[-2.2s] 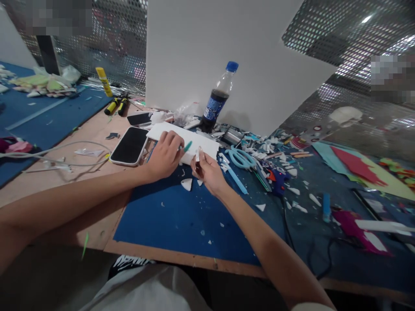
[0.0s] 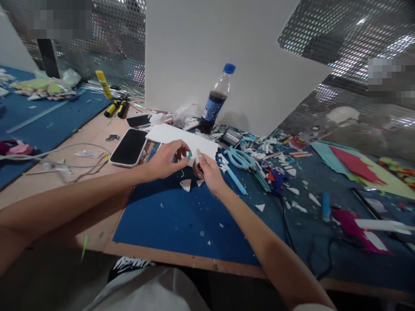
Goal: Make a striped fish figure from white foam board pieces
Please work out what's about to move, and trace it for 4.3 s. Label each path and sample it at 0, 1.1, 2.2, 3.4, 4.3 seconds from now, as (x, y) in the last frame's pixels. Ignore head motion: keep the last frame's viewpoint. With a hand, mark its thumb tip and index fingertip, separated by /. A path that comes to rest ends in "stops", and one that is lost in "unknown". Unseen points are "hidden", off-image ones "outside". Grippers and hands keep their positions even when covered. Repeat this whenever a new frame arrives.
small white foam strip: (195, 161) (193, 160) (191, 165) (216, 148) (195, 159)
left hand: (187, 157)/(190, 154) (187, 164)/(185, 167) (189, 155)/(184, 158) (175, 142)/(183, 135) (194, 162)/(199, 143)
right hand: (199, 152)/(197, 165) (193, 157)/(195, 170) (191, 156)/(192, 168) (215, 143)/(211, 157) (191, 156)/(193, 167)

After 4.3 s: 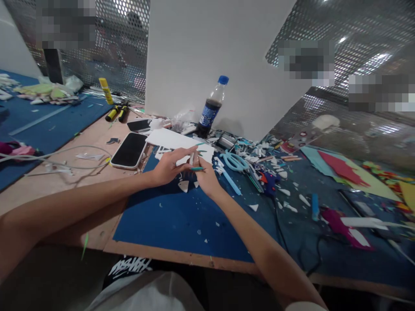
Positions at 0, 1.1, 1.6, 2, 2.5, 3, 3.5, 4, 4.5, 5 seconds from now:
small white foam strip: (193, 161) (184, 159) hidden hidden hidden hidden hidden hidden (185, 167) (186, 167)
blue hot glue gun: (269, 183) hidden (240, 160) (227, 165) (225, 165) (256, 162) (289, 168) (261, 162) (232, 165) (223, 166)
left hand: (192, 163)/(197, 145) (184, 158)/(185, 144) (190, 168)/(195, 158) (191, 167)/(198, 160) (191, 169)/(198, 162) (192, 171)/(201, 164) (238, 157)/(246, 152) (207, 166)/(211, 158) (187, 171)/(191, 161) (188, 173)/(192, 162)

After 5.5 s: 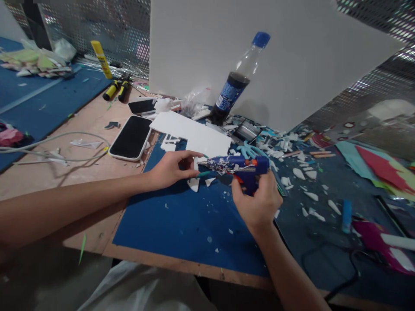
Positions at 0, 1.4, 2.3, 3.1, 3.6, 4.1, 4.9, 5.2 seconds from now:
small white foam strip: (196, 163) (196, 163) (198, 168) (203, 185) (213, 179) (197, 188) stops
blue hot glue gun: (243, 167) (242, 167) (285, 173) (293, 181) stops
left hand: (199, 172)/(203, 157) (199, 170)/(203, 155) (198, 170)/(208, 154) (201, 193)/(221, 166) (192, 188)/(202, 155) (180, 217)/(189, 175) (179, 212)/(188, 190) (179, 208)/(181, 182)
right hand: (237, 176)/(248, 168) (241, 175)/(249, 168) (271, 169)/(303, 173) (205, 171)/(205, 179) (215, 165)/(225, 180) (198, 175)/(206, 187) (211, 183)/(217, 175) (200, 198)/(204, 180)

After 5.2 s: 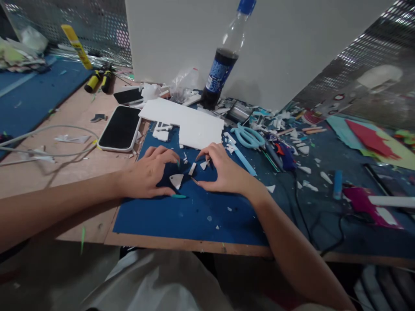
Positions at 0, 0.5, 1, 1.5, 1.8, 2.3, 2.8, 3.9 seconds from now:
white foam fish head piece: (176, 181) (177, 181) (183, 172) (184, 167) (183, 166) (182, 169) stops
left hand: (177, 191)/(177, 166) (179, 185)/(175, 168) (181, 176)/(176, 159) (180, 165)/(189, 148) (181, 165)/(185, 160) (182, 170)/(183, 161) (180, 179)/(181, 160) (184, 171)/(185, 149)
right hand: (197, 180)/(200, 162) (198, 179)/(198, 164) (207, 158)/(203, 153) (202, 164)/(203, 179) (200, 166)/(204, 180) stops

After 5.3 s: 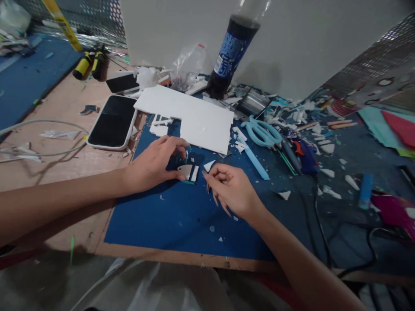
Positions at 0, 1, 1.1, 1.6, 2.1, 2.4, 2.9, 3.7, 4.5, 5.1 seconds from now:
left hand: (189, 175)/(188, 148) (184, 171)/(191, 164) (183, 170)/(191, 165) (183, 170)/(192, 164) (183, 169)/(193, 166) (183, 170)/(193, 166) (185, 170)/(190, 162) (182, 183)/(183, 156) (168, 163)/(154, 160) (163, 150)/(163, 152)
right hand: (202, 176)/(213, 188) (202, 176)/(213, 190) (202, 176)/(214, 190) (202, 175)/(214, 189) (203, 175)/(214, 189) (203, 175)/(214, 189) (209, 174)/(216, 184) (224, 169)/(227, 156) (204, 186)/(202, 164) (201, 173)/(202, 165)

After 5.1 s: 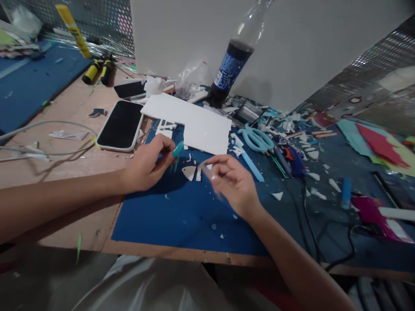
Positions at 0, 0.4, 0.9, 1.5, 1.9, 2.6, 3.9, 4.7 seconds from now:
left hand: (171, 152)/(171, 154) (166, 141)/(156, 145) (183, 170)/(186, 145) (183, 181)/(185, 157) (183, 180)/(185, 160) (183, 180)/(183, 162) (171, 143)/(170, 136) (169, 137)/(158, 115)
right hand: (207, 173)/(206, 166) (260, 145)/(263, 139) (250, 151)/(276, 121) (206, 187)/(213, 166) (206, 185)/(212, 168) (205, 185)/(210, 168) (252, 119)/(249, 140) (210, 141)/(234, 126)

